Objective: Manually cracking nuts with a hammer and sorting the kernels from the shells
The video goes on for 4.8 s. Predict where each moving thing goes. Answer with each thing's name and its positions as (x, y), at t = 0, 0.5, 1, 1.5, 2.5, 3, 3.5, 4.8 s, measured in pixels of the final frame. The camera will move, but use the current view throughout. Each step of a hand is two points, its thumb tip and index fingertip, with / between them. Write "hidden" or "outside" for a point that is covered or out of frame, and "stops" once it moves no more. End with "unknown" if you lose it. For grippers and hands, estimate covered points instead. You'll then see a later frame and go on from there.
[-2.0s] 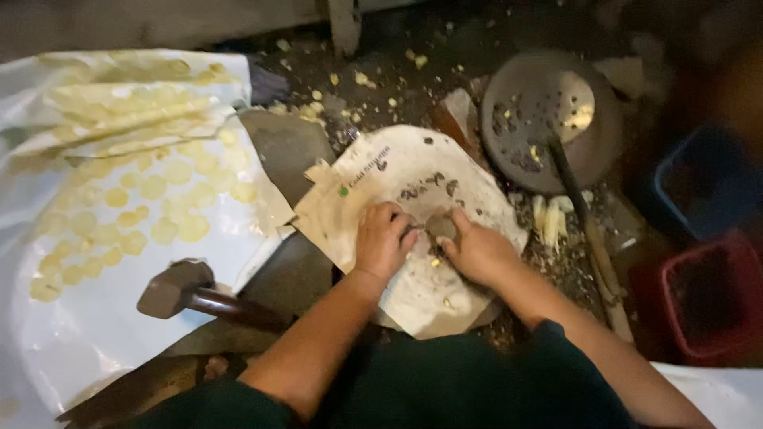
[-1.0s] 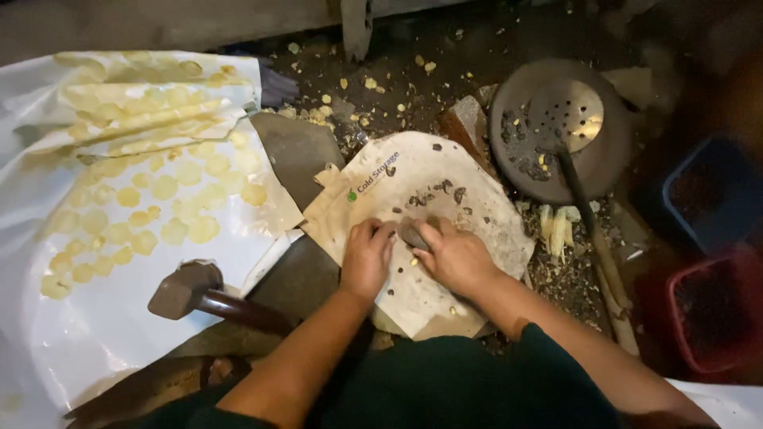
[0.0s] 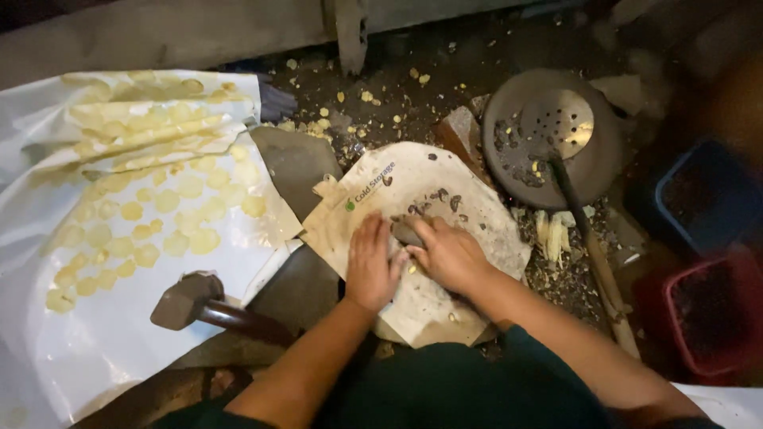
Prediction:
round grey stone: (405, 231) (413, 227) (458, 217) stops
handful of yellow kernels: hidden hidden hidden (404, 235) (392, 242) (398, 256) (407, 255) (22, 228)
left hand: (407, 252)/(388, 223) (413, 254)/(401, 219) (403, 235)/(400, 230) (400, 230)/(403, 225) (387, 230)/(397, 233) (396, 233)/(402, 241) (400, 227)/(409, 235) (119, 154)/(125, 148)
right hand: (407, 250)/(409, 226) (411, 250)/(421, 223) (424, 258)/(432, 256) (447, 272)/(446, 267) (438, 284)/(438, 277) (422, 273)/(417, 267) (446, 321)/(447, 315) (250, 322)/(257, 282)

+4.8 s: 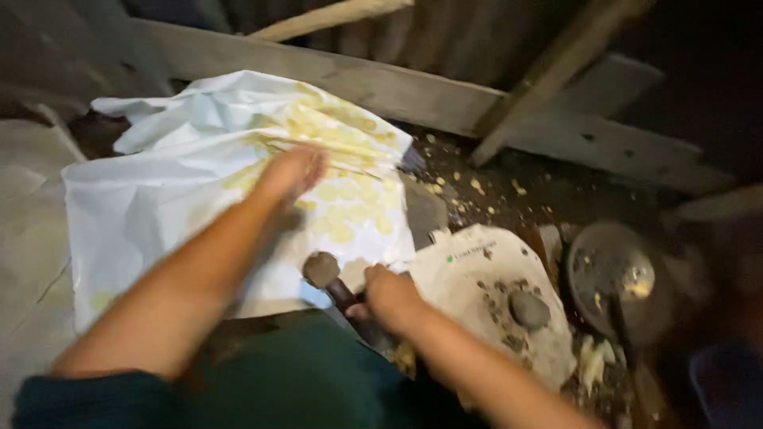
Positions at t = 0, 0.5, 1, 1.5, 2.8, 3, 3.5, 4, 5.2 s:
heavy hammer with dark handle: (336, 290) (390, 279) (460, 220) (395, 215) (376, 228) (361, 258) (360, 258) (378, 214) (349, 224)
handful of yellow kernels: (298, 176) (286, 191) (274, 206) (274, 206) (274, 206) (274, 206) (274, 206) hidden hidden
left hand: (332, 153)/(336, 151) (312, 216)/(317, 211) (363, 231)/(370, 208) (302, 213)/(304, 206) (282, 218)/(280, 204) (259, 223)/(263, 215) (240, 214)/(240, 218) (298, 216)/(299, 214) (290, 223)/(291, 215)
right hand: (356, 314)/(371, 285) (383, 292)/(400, 290) (422, 240)/(428, 247) (381, 228)/(401, 231) (364, 247)/(390, 249) (356, 271)/(375, 270) (353, 271)/(375, 269) (366, 228)/(391, 226) (343, 245)/(367, 242)

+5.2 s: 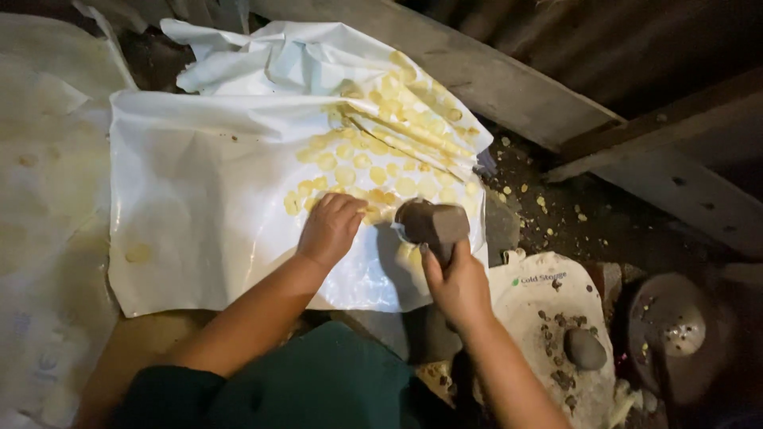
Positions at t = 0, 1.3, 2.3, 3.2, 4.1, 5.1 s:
heavy hammer with dark handle: (438, 236) (416, 232) (423, 240) (435, 313) (440, 316) (439, 245)
left hand: (362, 215)/(365, 207) (352, 209)/(353, 206) (349, 242)/(355, 218) (380, 215)/(380, 213) (352, 224)/(353, 221) (311, 223)/(315, 195)
right hand: (423, 255)/(447, 256) (406, 252)/(426, 256) (383, 242)/(396, 232) (426, 330)/(446, 326) (431, 332)/(450, 323) (431, 260)/(446, 260)

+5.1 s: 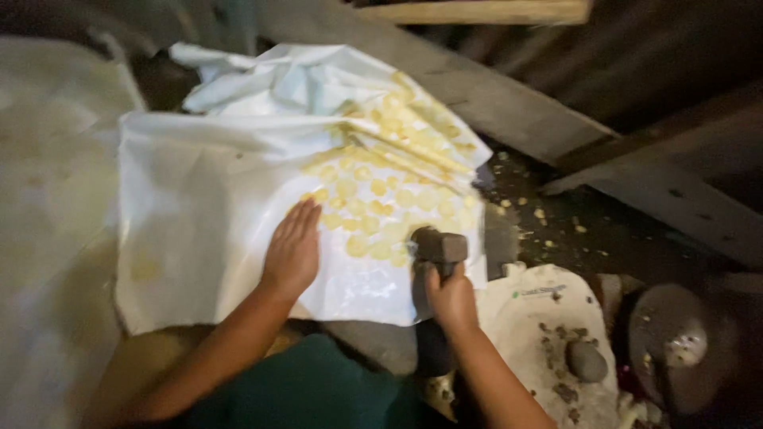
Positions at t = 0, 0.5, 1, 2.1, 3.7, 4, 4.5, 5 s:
heavy hammer with dark handle: (440, 255) (449, 276) stops
long-handled perforated metal skimmer: (669, 375) (715, 399) outside outside (717, 414) (714, 414) (703, 406) (700, 404)
left hand: (314, 235)/(318, 207) (388, 231)/(418, 209) outside/(520, 426) (559, 403)/(552, 392) outside outside outside outside/(572, 428)
right hand: (432, 270)/(448, 271) (667, 418)/(689, 428) outside outside outside outside outside outside

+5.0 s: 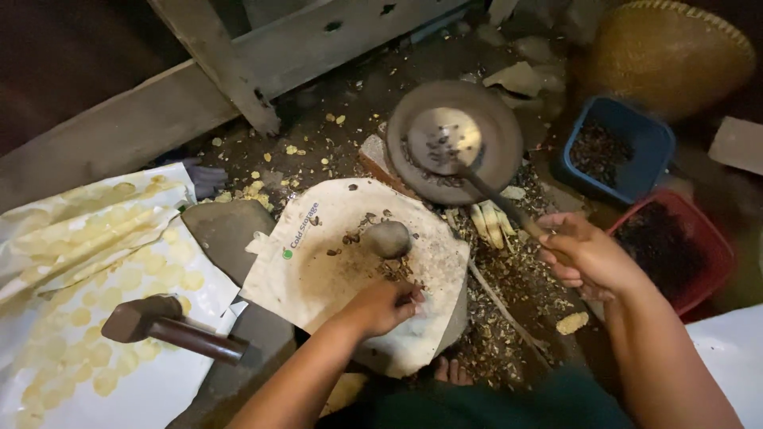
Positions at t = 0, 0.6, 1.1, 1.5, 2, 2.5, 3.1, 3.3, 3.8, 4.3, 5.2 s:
round grey stone: (387, 240) (387, 240) (387, 240) (387, 240) (416, 234) (385, 256) (391, 258) (366, 259) (374, 251) (360, 256) (360, 250)
long-handled perforated metal skimmer: (473, 179) (468, 179) (452, 158) (461, 157) stops
handful of dark roasted nuts: (442, 147) (438, 154) (336, 232) (358, 262) (360, 255) hidden hidden hidden hidden hidden hidden
left hand: (418, 307)/(420, 299) (346, 222)/(360, 217) (335, 214)/(343, 213) (372, 274)/(370, 258) (378, 269)/(374, 260) (368, 270)/(363, 250) (375, 266)/(372, 257) (358, 267)/(359, 254) (356, 263)/(357, 255) (349, 274)/(348, 261) (343, 273)/(344, 258)
right hand: (542, 239)/(536, 225) (540, 249)/(536, 230) (522, 242)/(525, 219) (452, 231)/(446, 216) (404, 254)/(408, 229) (381, 273)/(386, 246) (386, 273)/(388, 248) (371, 276)/(369, 252) (375, 268)/(375, 244) (362, 271)/(366, 244) (357, 267)/(357, 239)

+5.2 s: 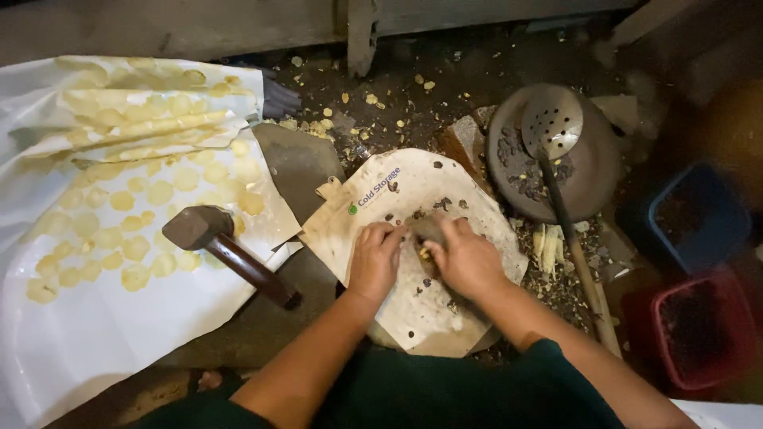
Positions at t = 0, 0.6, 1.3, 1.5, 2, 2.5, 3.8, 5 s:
round grey stone: (428, 231) (435, 234) (424, 240) (420, 230) (417, 226) (465, 235) (472, 231) (472, 231)
left hand: (398, 247)/(404, 233) (411, 248)/(410, 240) (407, 241)/(404, 235) (398, 252)/(393, 234) (384, 250)/(388, 245) (426, 248)/(437, 236) (409, 256)/(408, 242) (387, 235)/(402, 238)
right hand: (427, 249)/(432, 220) (438, 256)/(444, 231) (427, 264)/(429, 238) (421, 253)/(427, 227) (417, 247)/(424, 223) (464, 236)/(460, 223) (439, 279)/(442, 267) (419, 270)/(419, 261)

